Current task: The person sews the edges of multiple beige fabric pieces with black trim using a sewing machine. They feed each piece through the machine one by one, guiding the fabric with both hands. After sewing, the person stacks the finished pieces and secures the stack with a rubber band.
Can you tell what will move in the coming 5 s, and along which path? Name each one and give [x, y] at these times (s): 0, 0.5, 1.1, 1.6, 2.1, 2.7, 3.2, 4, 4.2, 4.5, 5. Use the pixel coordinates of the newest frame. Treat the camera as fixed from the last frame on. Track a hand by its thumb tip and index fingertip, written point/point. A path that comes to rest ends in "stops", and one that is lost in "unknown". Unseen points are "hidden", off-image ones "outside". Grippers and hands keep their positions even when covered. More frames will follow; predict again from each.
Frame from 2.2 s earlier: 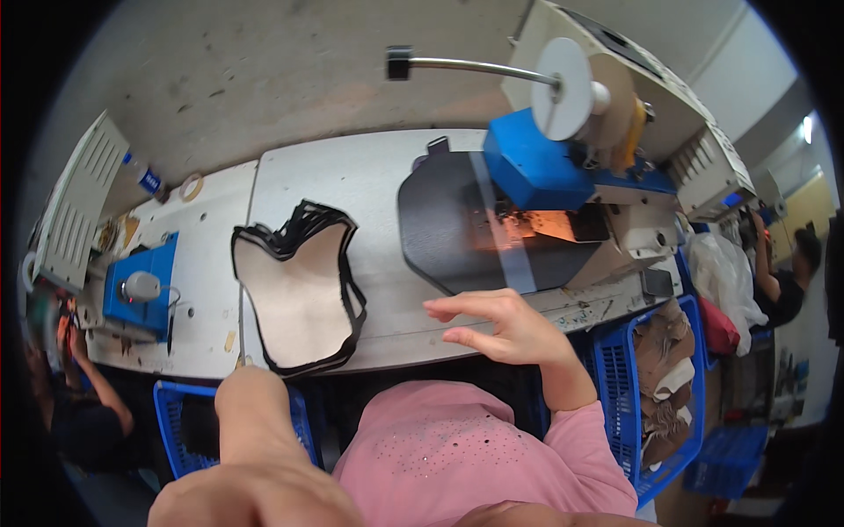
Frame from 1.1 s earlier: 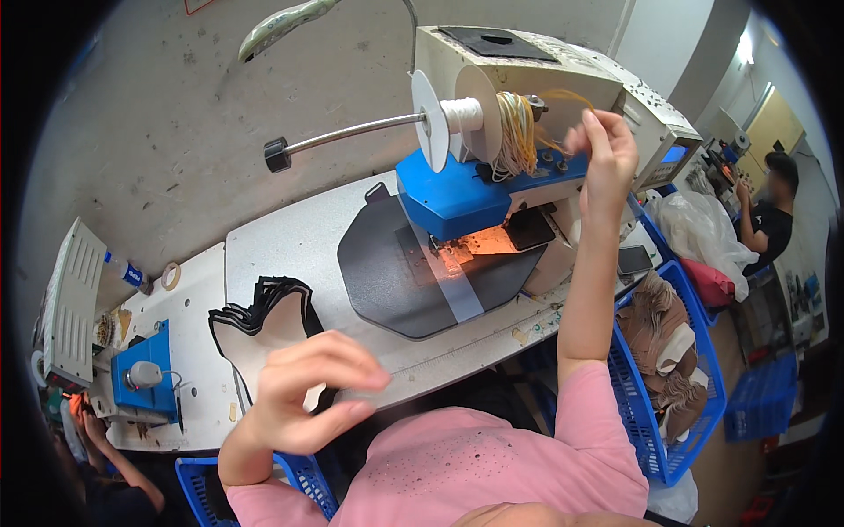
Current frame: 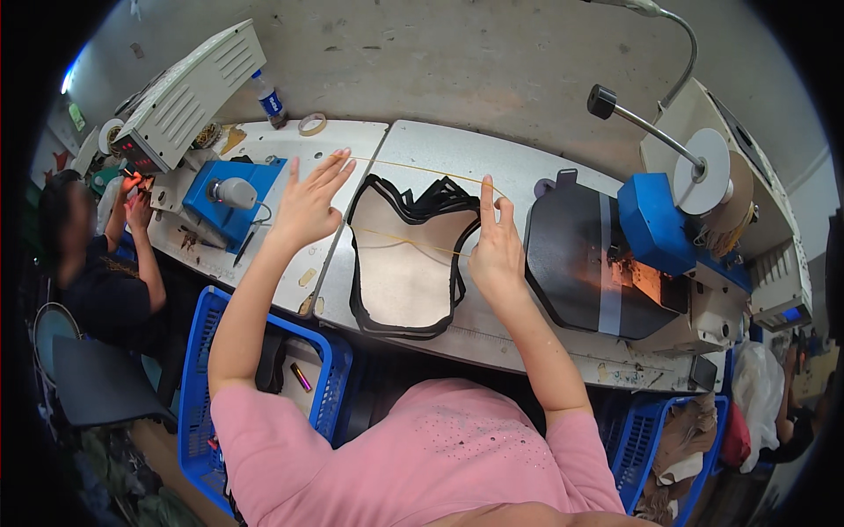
stack of beige fabric pieces with black trim: [409, 260] [413, 254] [414, 277] [413, 290] [421, 312] [419, 316] [413, 313] [412, 317] [416, 318] [419, 316] [429, 313]
yellow rubber band: [411, 211] [412, 232] [411, 257] [411, 271] [414, 293] [414, 297] [404, 300] [406, 313] [411, 311] [414, 310] [425, 301]
left hand: [323, 207]/[348, 164] [370, 214]/[377, 208] [381, 231]/[385, 225] [390, 231]/[393, 233] [389, 233]/[396, 245] [433, 248]/[423, 255] [404, 254]/[432, 254] [404, 257]/[431, 248] [411, 244]/[414, 252] [362, 251]/[379, 256] [372, 245]/[384, 252]
right hand: [490, 248]/[489, 178] [460, 252]/[467, 225] [434, 227]/[430, 219] [434, 245]/[427, 236] [445, 272]/[440, 249] [455, 272]/[456, 259] [466, 247]/[462, 233] [466, 316]/[462, 321] [477, 332]/[472, 324] [474, 346]/[477, 312] [473, 337]/[476, 303]

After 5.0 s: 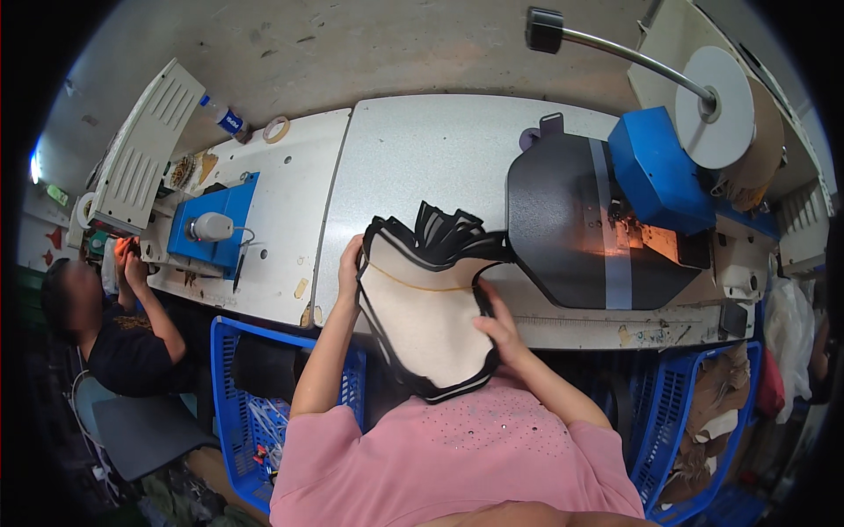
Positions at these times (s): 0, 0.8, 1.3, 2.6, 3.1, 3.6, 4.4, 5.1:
stack of beige fabric pieces with black trim: [427, 300] [439, 307] [434, 312] [434, 313] [429, 322] [429, 324] [429, 284] [425, 281]
yellow rubber band: [422, 287] [430, 298] [425, 302] [425, 304] [418, 317] [415, 323] [416, 268] [415, 270]
left hand: [358, 240]/[372, 244] [381, 242]/[399, 241] [380, 252]/[399, 255] [381, 254]/[385, 265] [363, 282]/[369, 284] [357, 298]/[363, 293] [337, 243]/[357, 249] [358, 276]/[346, 255]
right hand: [476, 319]/[477, 279] [491, 318]/[481, 279] [489, 318]/[478, 279] [489, 320]/[478, 284] [486, 327]/[471, 292] [490, 329]/[474, 293] [487, 294]/[480, 260] [506, 329]/[497, 303]

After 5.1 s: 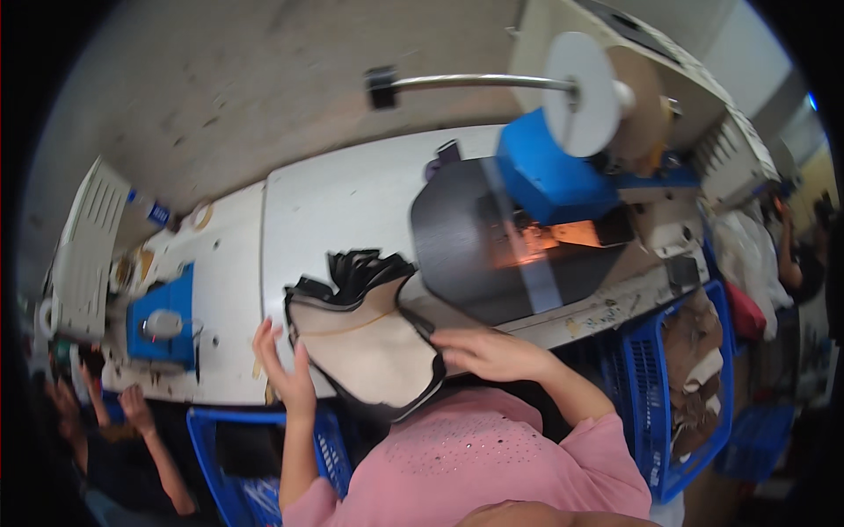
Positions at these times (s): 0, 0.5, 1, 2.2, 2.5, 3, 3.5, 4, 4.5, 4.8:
stack of beige fabric pieces with black trim: [363, 336] [341, 317] [341, 317] [341, 317] [341, 317] [341, 317] [340, 298] [348, 320] [361, 328] [360, 326]
yellow rubber band: [351, 328] [341, 304] [341, 304] [341, 304] [341, 304] [341, 304] [331, 279] [339, 307] [350, 315] [351, 312]
yellow rubber band: hidden hidden [699, 126] [364, 273] [354, 247] [319, 267] [340, 274] [350, 299] [360, 309] [361, 306]
left hand: [302, 346]/[287, 329] [346, 356]/[352, 324] [326, 341]/[335, 325] [303, 282]/[323, 223] [285, 267]/[301, 210] [260, 319]/[258, 271] [289, 297]/[303, 281] [295, 265]/[313, 275] [305, 256]/[327, 266] [333, 247]/[342, 263]
right hand: [450, 359]/[437, 337] [642, 176]/[655, 165] [706, 131]/[705, 141] [407, 312]/[420, 256] [414, 276]/[416, 228] [392, 264]/[364, 210] [374, 263]/[364, 223] [376, 269]/[369, 243] [375, 255]/[369, 245] [367, 236]/[360, 242]

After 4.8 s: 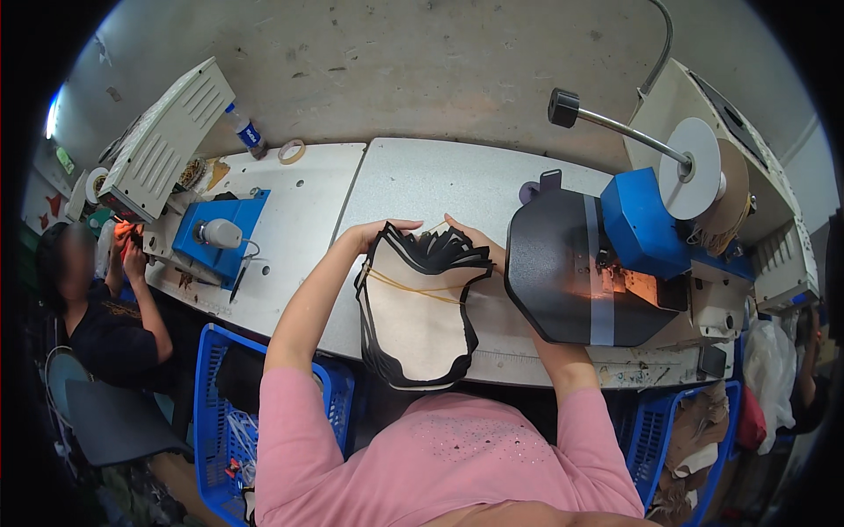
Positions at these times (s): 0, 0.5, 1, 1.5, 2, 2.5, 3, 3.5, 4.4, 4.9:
yellow rubber band: [415, 290] [416, 293] [414, 294] [414, 300] [419, 286] [422, 281] [418, 279] [415, 295] [413, 299] [430, 301]
yellow rubber band: [421, 290] [419, 294] [417, 292] [415, 305] [417, 296] [415, 288] [407, 291] [405, 306] [407, 310] [425, 312]
left hand: [416, 227]/[417, 244] [403, 260]/[433, 248] [378, 244]/[382, 251] [369, 304]/[365, 279] [369, 292]/[375, 270] [379, 292]/[387, 283] [358, 311]/[371, 316] [367, 321]/[349, 325] [374, 321]/[360, 308] [390, 316]/[377, 301]
right hand: [451, 228]/[441, 232] [439, 238]/[442, 246] [442, 254]/[442, 258] [460, 241]/[451, 242] [464, 290]/[483, 250] [457, 288]/[482, 260] [451, 280]/[480, 257] [470, 296]/[477, 260] [472, 299]/[472, 288] [498, 300]/[505, 294]

